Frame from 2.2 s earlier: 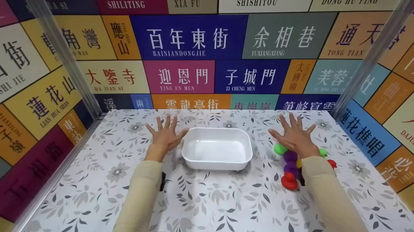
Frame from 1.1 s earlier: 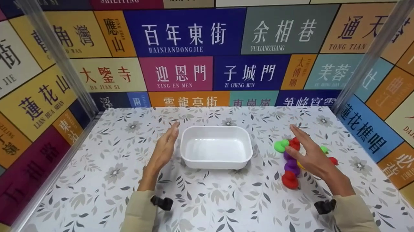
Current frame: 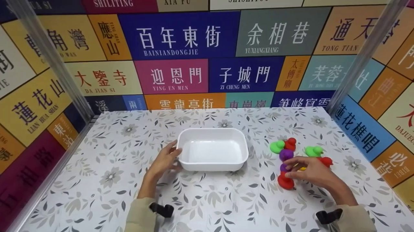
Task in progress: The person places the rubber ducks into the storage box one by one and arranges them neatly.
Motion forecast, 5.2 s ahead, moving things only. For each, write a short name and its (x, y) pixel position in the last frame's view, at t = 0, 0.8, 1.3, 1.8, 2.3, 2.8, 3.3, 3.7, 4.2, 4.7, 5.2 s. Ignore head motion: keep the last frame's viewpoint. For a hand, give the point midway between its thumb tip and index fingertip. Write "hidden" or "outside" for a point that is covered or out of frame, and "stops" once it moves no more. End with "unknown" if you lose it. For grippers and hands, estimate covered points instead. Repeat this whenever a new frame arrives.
red rubber duck: (285, 182) (285, 180) (285, 179) (285, 166) (273, 144) (244, 130) (220, 126) (205, 126) (193, 132) (188, 135) (189, 140)
right hand: (288, 166) (290, 177) (288, 177) (287, 164) (276, 142) (248, 129) (225, 126) (210, 125) (198, 131) (194, 134) (195, 139)

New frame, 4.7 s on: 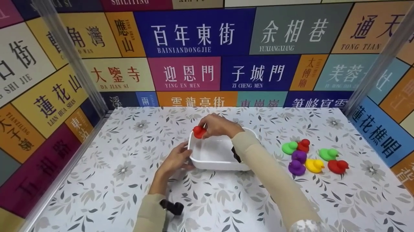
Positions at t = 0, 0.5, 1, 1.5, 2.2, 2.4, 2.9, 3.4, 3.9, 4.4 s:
red rubber duck: (199, 132) (200, 137) (201, 143) stops
right hand: (205, 132) (206, 137) (206, 142) (207, 141) (224, 126) (244, 122) (280, 123) (309, 141) (311, 154) (308, 162)

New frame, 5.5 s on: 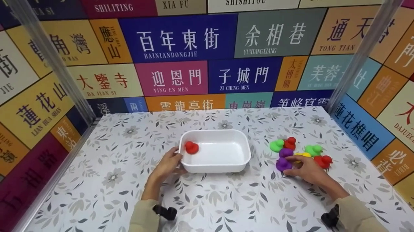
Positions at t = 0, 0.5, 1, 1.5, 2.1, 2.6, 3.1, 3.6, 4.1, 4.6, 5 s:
purple rubber duck: (283, 165) (283, 161) (273, 146) (249, 134) (222, 128) (205, 130) (198, 128) (199, 134) (201, 140) (203, 147) (204, 146)
right hand: (287, 162) (286, 159) (276, 144) (253, 132) (227, 127) (209, 128) (203, 127) (204, 133) (206, 138) (210, 142) (211, 141)

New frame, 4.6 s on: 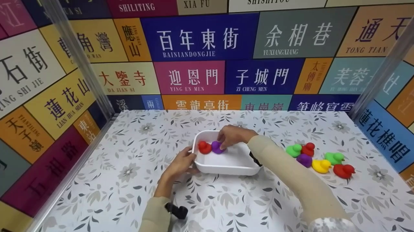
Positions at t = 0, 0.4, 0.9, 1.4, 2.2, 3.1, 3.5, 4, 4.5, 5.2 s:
purple rubber duck: (305, 160) (305, 160) (305, 160) (305, 160) (305, 160) (305, 160) (305, 160) (304, 161) (304, 162) (300, 144)
right hand: (224, 143) (225, 142) (232, 137) (253, 131) (305, 137) (314, 149) (311, 155) (307, 159) (305, 159) (302, 141)

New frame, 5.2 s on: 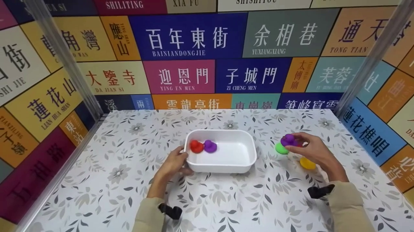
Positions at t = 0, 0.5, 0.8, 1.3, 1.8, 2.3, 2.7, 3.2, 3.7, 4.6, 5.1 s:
purple rubber duck: (289, 140) (267, 129) (253, 130) (238, 126) (226, 132) (222, 136) (220, 138) (220, 142) (221, 145) stops
right hand: (291, 138) (269, 128) (255, 129) (240, 125) (228, 130) (225, 136) (225, 140) (225, 143) (226, 142) (256, 128) (284, 125)

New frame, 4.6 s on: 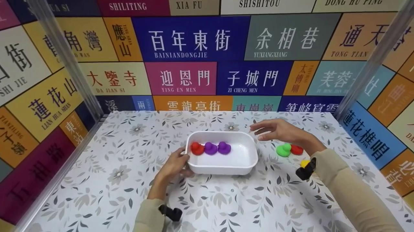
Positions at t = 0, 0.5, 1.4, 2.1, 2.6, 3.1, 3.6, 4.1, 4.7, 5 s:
red rubber duck: (330, 169) (330, 169) (330, 169) (330, 169) (330, 169) (330, 171) (324, 175) (325, 176) stops
right hand: (257, 130) (285, 128) (341, 151) (337, 163) (335, 166) (335, 168) (333, 170) (327, 173) (323, 177) (321, 175)

